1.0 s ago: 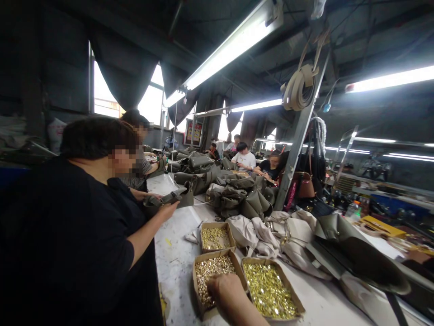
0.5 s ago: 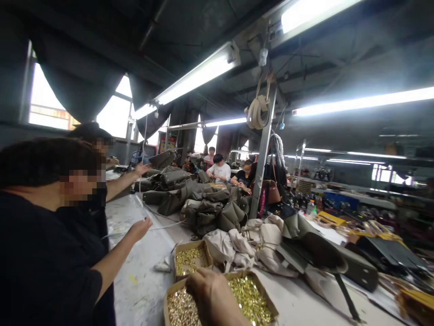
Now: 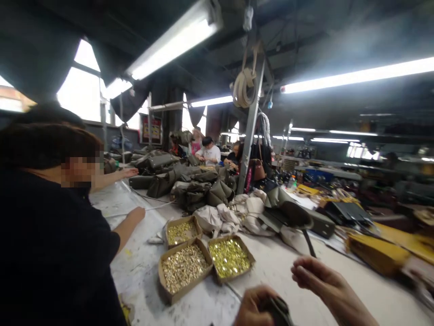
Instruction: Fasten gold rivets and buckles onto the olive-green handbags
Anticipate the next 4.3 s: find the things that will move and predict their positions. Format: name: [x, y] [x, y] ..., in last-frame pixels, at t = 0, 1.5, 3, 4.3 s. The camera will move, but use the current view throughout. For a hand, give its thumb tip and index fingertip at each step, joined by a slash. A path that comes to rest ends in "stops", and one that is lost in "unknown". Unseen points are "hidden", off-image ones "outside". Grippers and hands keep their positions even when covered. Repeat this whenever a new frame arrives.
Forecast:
olive-green handbag: [278, 313] outside outside outside
small gold rivet: [293, 268] [296, 308] hidden hidden
left hand: [273, 296]/[277, 290] [288, 322]/[283, 303] [286, 321]/[282, 298] [293, 325]/[291, 300]
right hand: [294, 264]/[292, 265] [299, 310]/[292, 312] [302, 321]/[296, 319] [297, 323]/outside

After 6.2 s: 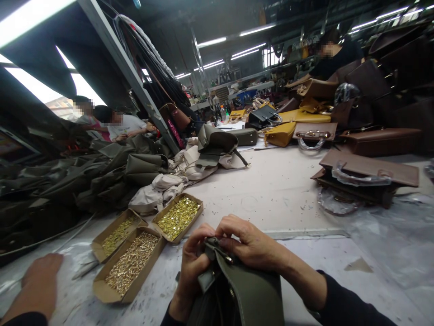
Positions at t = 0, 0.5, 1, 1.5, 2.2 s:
olive-green handbag: [242, 290] [241, 291] [234, 316] outside outside
left hand: [213, 254]/[211, 238] [218, 251]/[213, 233] [223, 253]/[219, 238] [221, 258]/[216, 239] [202, 230]/[199, 219]
right hand: [220, 244]/[221, 248] [220, 244]/[228, 250] [221, 242]/[234, 249] [227, 239]/[235, 246] [238, 208]/[236, 207]

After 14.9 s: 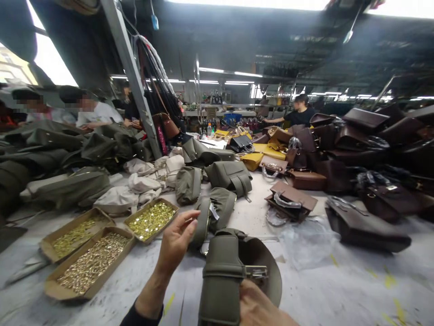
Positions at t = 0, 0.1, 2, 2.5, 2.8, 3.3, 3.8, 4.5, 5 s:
olive-green handbag: [237, 276] [238, 279] [202, 285] [206, 288] [197, 282] [194, 265] [186, 312] [186, 304] [186, 307]
olive-green zippered inner pouch: [199, 224] [199, 224] [199, 224] [190, 233] [180, 193] [203, 198] [191, 233] [194, 266] [193, 268]
left hand: [195, 221]/[198, 213] [200, 228]/[205, 220] [192, 269]/[207, 261] [176, 294]/[198, 270] [162, 270]/[176, 259] [167, 253]/[167, 256] [165, 244]/[170, 250] [165, 240]/[175, 234] [177, 258]/[184, 245]
right hand: [221, 307]/[210, 321] [219, 312]/outside outside/[204, 318] [191, 226]/[184, 228] [191, 201]/[186, 197] [196, 188]/[200, 190] [195, 233]/[193, 211] [204, 262]/[206, 258] [203, 263]/[205, 258]

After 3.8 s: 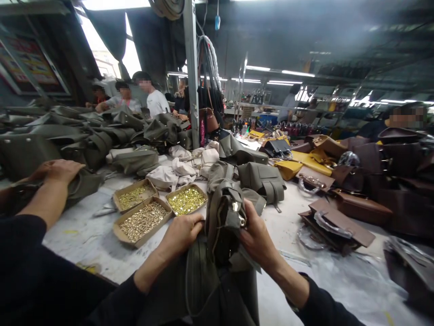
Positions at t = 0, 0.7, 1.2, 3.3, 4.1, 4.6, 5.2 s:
olive-green handbag: [210, 290] [212, 283] [212, 285] [201, 262] [198, 261] [198, 263] [199, 265]
olive-green zippered inner pouch: [226, 222] [219, 253] [219, 254] hidden hidden hidden hidden
left hand: [199, 224]/[203, 230] [200, 220]/[208, 217] [210, 239]/[217, 230] [211, 246]/[216, 243] [210, 248]/[216, 246] unknown
right hand: [233, 223]/[233, 202] [231, 253]/[232, 249] [230, 253]/[231, 249] [194, 201]/[196, 201] [192, 199]/[195, 199] [193, 187]/[194, 188] [193, 187]/[194, 188]

